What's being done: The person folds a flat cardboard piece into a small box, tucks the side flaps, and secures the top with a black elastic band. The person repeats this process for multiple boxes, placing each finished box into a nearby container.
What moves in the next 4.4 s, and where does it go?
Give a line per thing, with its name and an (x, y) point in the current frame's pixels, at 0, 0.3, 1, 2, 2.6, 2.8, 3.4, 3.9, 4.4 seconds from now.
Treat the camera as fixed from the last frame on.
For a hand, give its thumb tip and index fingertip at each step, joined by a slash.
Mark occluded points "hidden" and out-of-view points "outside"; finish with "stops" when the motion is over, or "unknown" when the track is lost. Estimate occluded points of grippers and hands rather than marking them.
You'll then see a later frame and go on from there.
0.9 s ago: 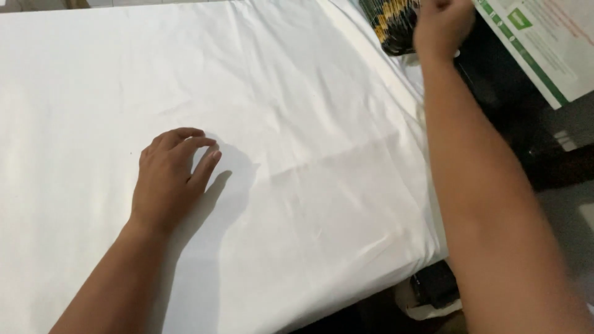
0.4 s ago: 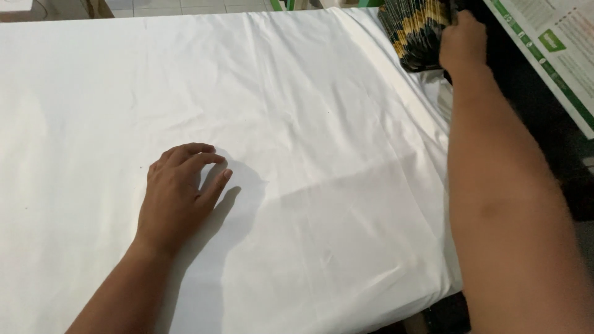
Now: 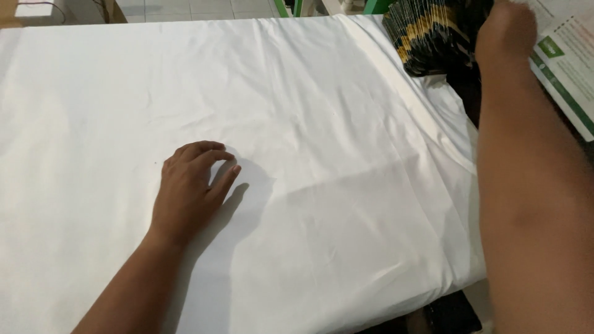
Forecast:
dark green and gold cardboard box: hidden hidden (197, 148) (202, 127) (212, 127) (215, 131) (211, 144) (213, 136) (214, 151)
left hand: (235, 172)/(234, 162) (232, 162)/(224, 144) (155, 141)/(169, 140) (169, 145)/(178, 137) (187, 163)/(174, 129) (204, 180)/(153, 111) (229, 205)/(156, 115) (228, 176)/(177, 119) (225, 198)/(177, 125)
right hand: (495, 23)/(495, 29) outside (236, 136)/(235, 148) (236, 135)/(233, 143) (242, 145)/(234, 120) (246, 152)/(239, 112) (225, 185)/(238, 112) (245, 160)/(282, 93) (239, 158)/(239, 120)

